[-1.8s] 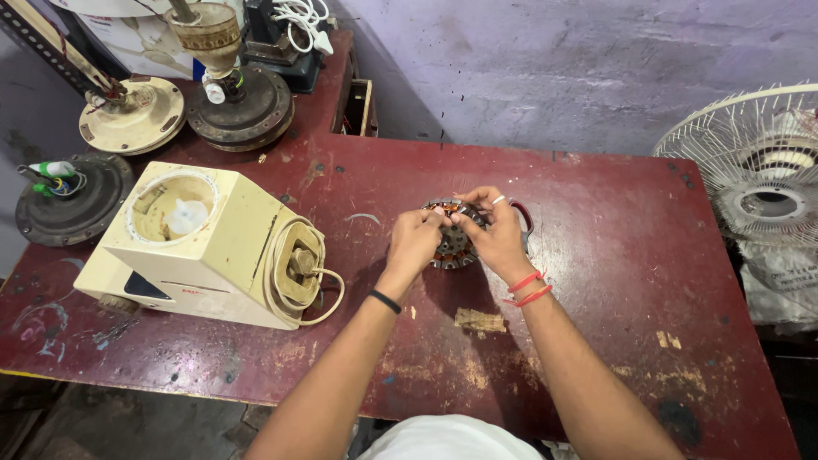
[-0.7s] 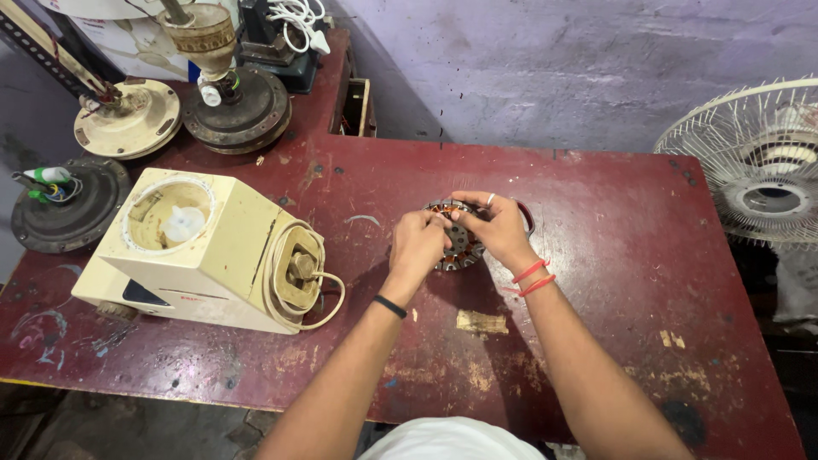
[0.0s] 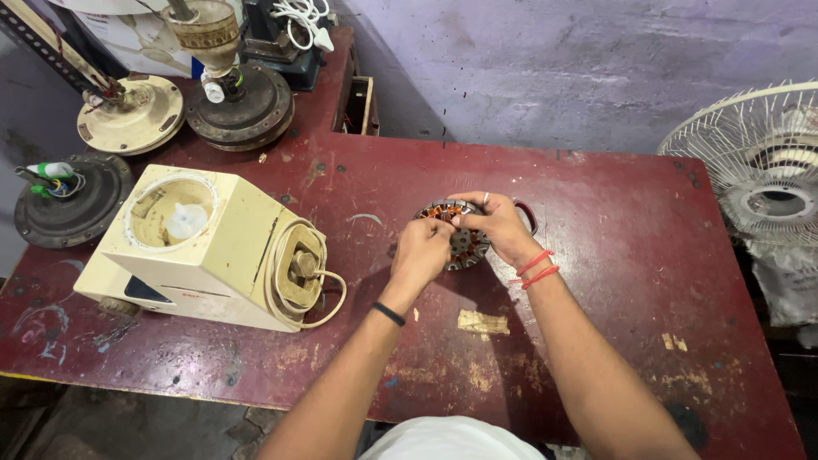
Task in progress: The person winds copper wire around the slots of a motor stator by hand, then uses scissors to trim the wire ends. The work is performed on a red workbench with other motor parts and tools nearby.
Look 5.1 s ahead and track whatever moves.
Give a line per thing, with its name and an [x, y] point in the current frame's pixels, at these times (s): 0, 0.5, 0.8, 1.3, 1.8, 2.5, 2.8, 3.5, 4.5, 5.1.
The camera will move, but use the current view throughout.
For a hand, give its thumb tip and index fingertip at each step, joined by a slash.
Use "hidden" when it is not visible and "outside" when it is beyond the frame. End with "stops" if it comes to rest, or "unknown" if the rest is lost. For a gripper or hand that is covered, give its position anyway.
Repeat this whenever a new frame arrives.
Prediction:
round motor stator with copper coils: [454, 235] [450, 236] [450, 236] [449, 234] [448, 225] [440, 208] stops
thin copper wire strand: hidden [452, 235] [452, 236] [446, 261] [441, 247] [436, 229] [431, 223] [429, 215] [416, 223] [417, 218]
left hand: [445, 226]/[452, 234] [440, 236]/[449, 239] [440, 240]/[450, 242] [441, 273]/[439, 272] [433, 189]/[441, 182] [438, 185]/[438, 173] [434, 181]/[435, 170] [420, 173]/[433, 166] [413, 184]/[429, 170] [421, 181]/[430, 172]
right hand: [457, 220]/[450, 201] [455, 222]/[449, 206] [456, 221]/[451, 206] [455, 221]/[453, 202] [453, 211]/[453, 196] [450, 185]/[449, 179] [448, 178]/[446, 174] [449, 174]/[444, 171] [414, 283]/[389, 268] [417, 225]/[418, 214]

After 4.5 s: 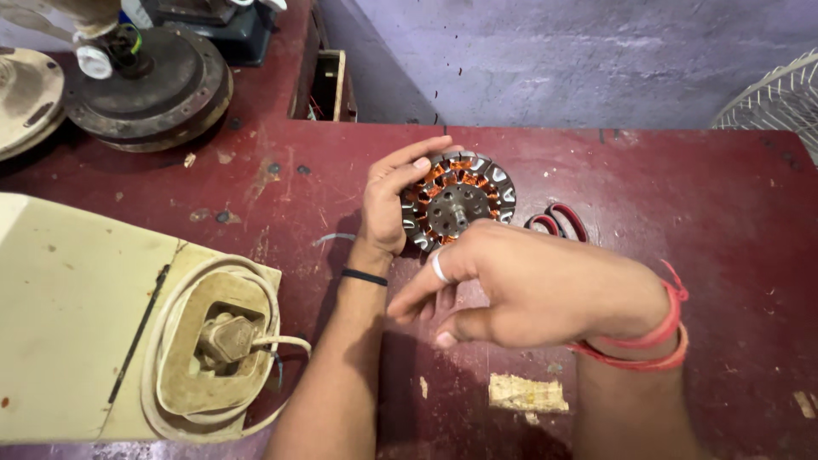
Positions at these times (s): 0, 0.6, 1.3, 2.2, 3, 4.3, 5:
thin copper wire strand: [441, 230] [435, 218] [430, 213] [476, 182] [469, 266] [456, 272] [444, 275]
left hand: [423, 164]/[447, 142] [436, 160]/[448, 146] [450, 168]/[452, 149] [447, 167]/[450, 148] [453, 177]/[449, 158] [465, 180]/[441, 203] [451, 167]/[449, 201]
right hand: [442, 342]/[395, 315] [436, 230]/[435, 212] [440, 222]/[434, 208] [490, 188]/[470, 168] [495, 183]/[487, 180] [485, 154]/[476, 148] [469, 172]/[460, 153]

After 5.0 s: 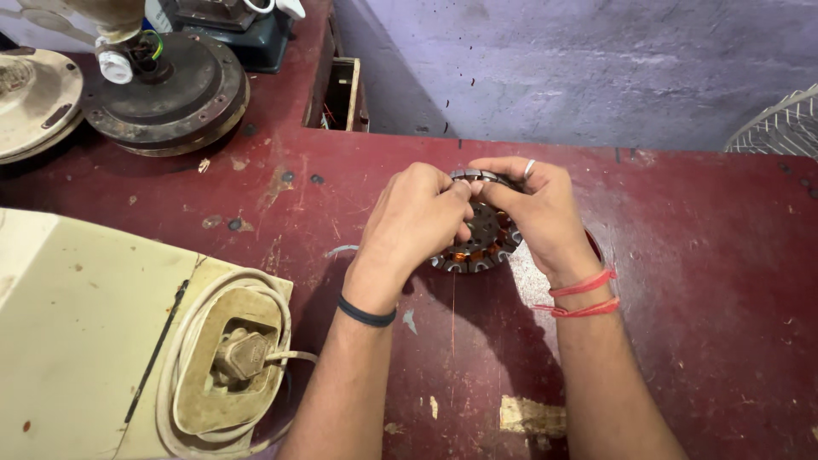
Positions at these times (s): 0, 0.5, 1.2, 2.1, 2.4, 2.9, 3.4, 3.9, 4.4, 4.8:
thin copper wire strand: [454, 294] [448, 286] [461, 295] [458, 295] [455, 296] [459, 297] [462, 302] [478, 217] [518, 263] [529, 278]
left hand: [465, 182]/[462, 217] [450, 177]/[452, 216] [473, 190]/[470, 227] [471, 184]/[474, 231] [474, 194]/[472, 233] [482, 195]/[479, 236] [470, 230]/[465, 263] [463, 232]/[478, 245] [511, 282]/[507, 302] [529, 288]/[519, 313]
right hand: [482, 186]/[473, 167] [488, 179]/[481, 173] [494, 187]/[482, 177] [500, 188]/[485, 179] [496, 190]/[481, 178] [497, 186]/[486, 182] [494, 196]/[483, 178] [494, 196]/[485, 174] [495, 194]/[487, 170] [498, 186]/[492, 161]

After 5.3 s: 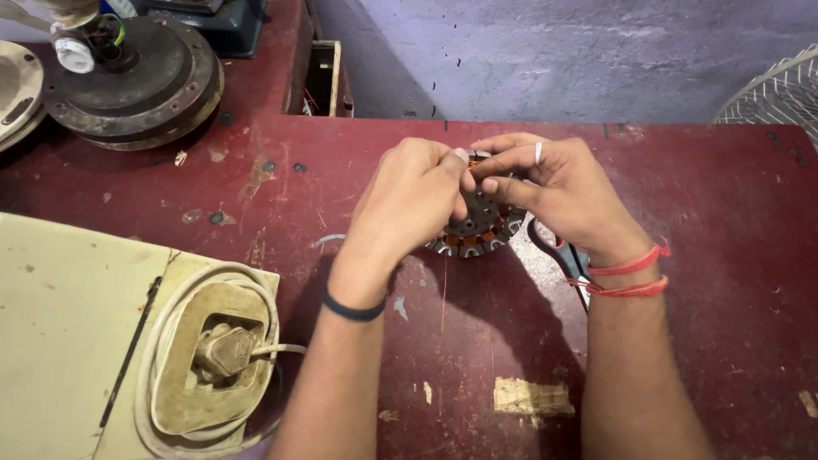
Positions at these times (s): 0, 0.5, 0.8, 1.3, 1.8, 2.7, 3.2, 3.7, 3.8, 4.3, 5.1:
round motor stator with copper coils: [473, 207] [474, 207] [476, 208] [479, 206] [476, 205] [473, 204] [473, 204] [470, 203] [467, 203] [472, 194] [465, 192]
thin copper wire strand: [446, 279] [451, 275] [454, 290] [456, 290] [453, 300] [462, 197] [463, 191] [462, 191] [465, 196] [469, 230] [477, 297]
left hand: [460, 147]/[466, 190] [452, 145]/[463, 188] [460, 148]/[466, 192] [469, 170]/[471, 211] [466, 183]/[465, 224] [448, 211]/[445, 221] [449, 212]/[450, 222] [446, 217]/[446, 221] [452, 226]/[452, 233] [491, 226]/[484, 261] [517, 221]/[525, 256]
right hand: [492, 187]/[477, 168] [495, 170]/[487, 145] [490, 173]/[478, 147] [491, 165]/[480, 151] [486, 177]/[469, 166] [483, 178]/[476, 158] [477, 169]/[469, 158] [471, 169]/[469, 156] [471, 169]/[469, 156] [482, 186]/[470, 168] [503, 196]/[489, 164]

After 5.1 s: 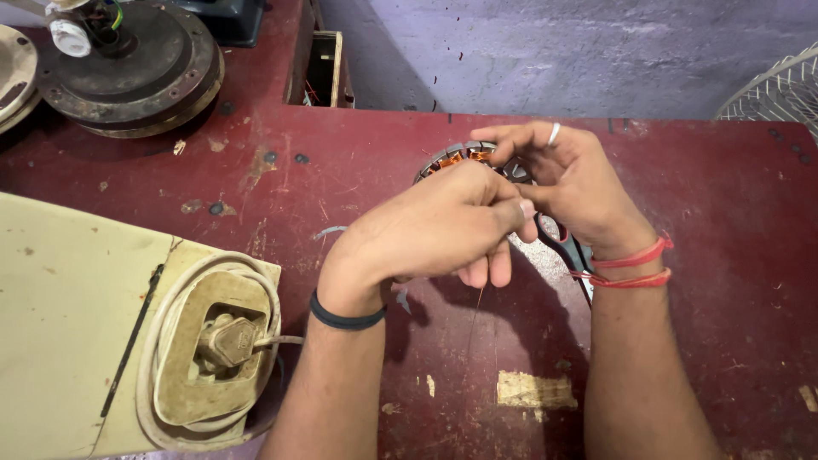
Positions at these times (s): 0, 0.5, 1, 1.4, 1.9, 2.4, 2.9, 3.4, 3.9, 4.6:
round motor stator with copper coils: [470, 185] [469, 183] [481, 200] [483, 199] [487, 198] [484, 195] [479, 197] [476, 198] stops
thin copper wire strand: [482, 291] [464, 277] [450, 267] [428, 291] [497, 181] [473, 276] [492, 214] [494, 212] [474, 194] [476, 218]
left hand: [525, 215]/[532, 250] [557, 210]/[545, 257] [472, 152]/[476, 197] [475, 169]/[469, 207] [496, 198]/[489, 220] [514, 230]/[486, 261] [503, 270]/[487, 290] [494, 279]/[501, 295] [510, 279]/[457, 290] [470, 158]/[471, 142]
right hand: [509, 190]/[495, 157] [498, 179]/[485, 163] [498, 167]/[521, 116] [492, 177]/[486, 136] [506, 165]/[492, 142] [507, 171]/[494, 157] [494, 179]/[500, 152] [491, 179]/[499, 152] [493, 157]/[485, 149] [493, 162]/[485, 148]

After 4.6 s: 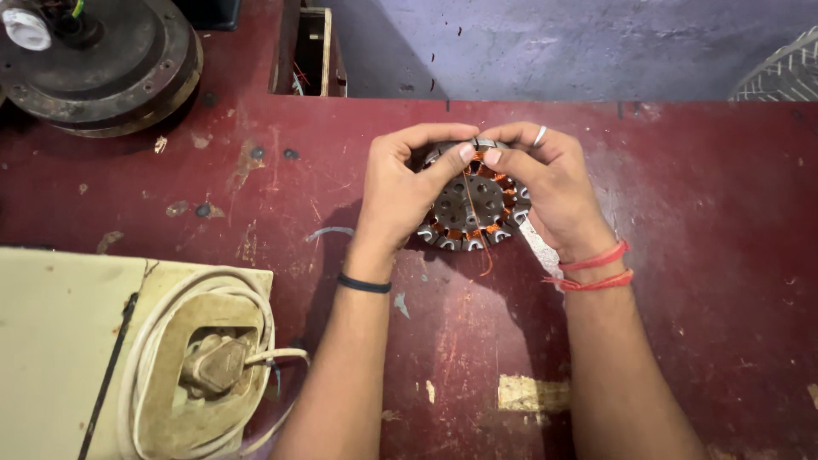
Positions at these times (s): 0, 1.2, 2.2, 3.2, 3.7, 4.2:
round motor stator with copper coils: [469, 197] [467, 183] [468, 191] [475, 207] [481, 223] [483, 222]
thin copper wire strand: [476, 217] [463, 190] hidden [472, 266] [506, 304] hidden
left hand: [469, 153]/[470, 133] [462, 189]/[471, 195] [446, 337]/[447, 335] [466, 293]/[480, 295] [512, 333]/[512, 333] [459, 172]/[483, 195]
right hand: [494, 155]/[485, 140] [477, 163]/[475, 141] [481, 165]/[478, 140] [486, 178]/[488, 144] [482, 212]/[479, 189] [490, 198]/[488, 187]

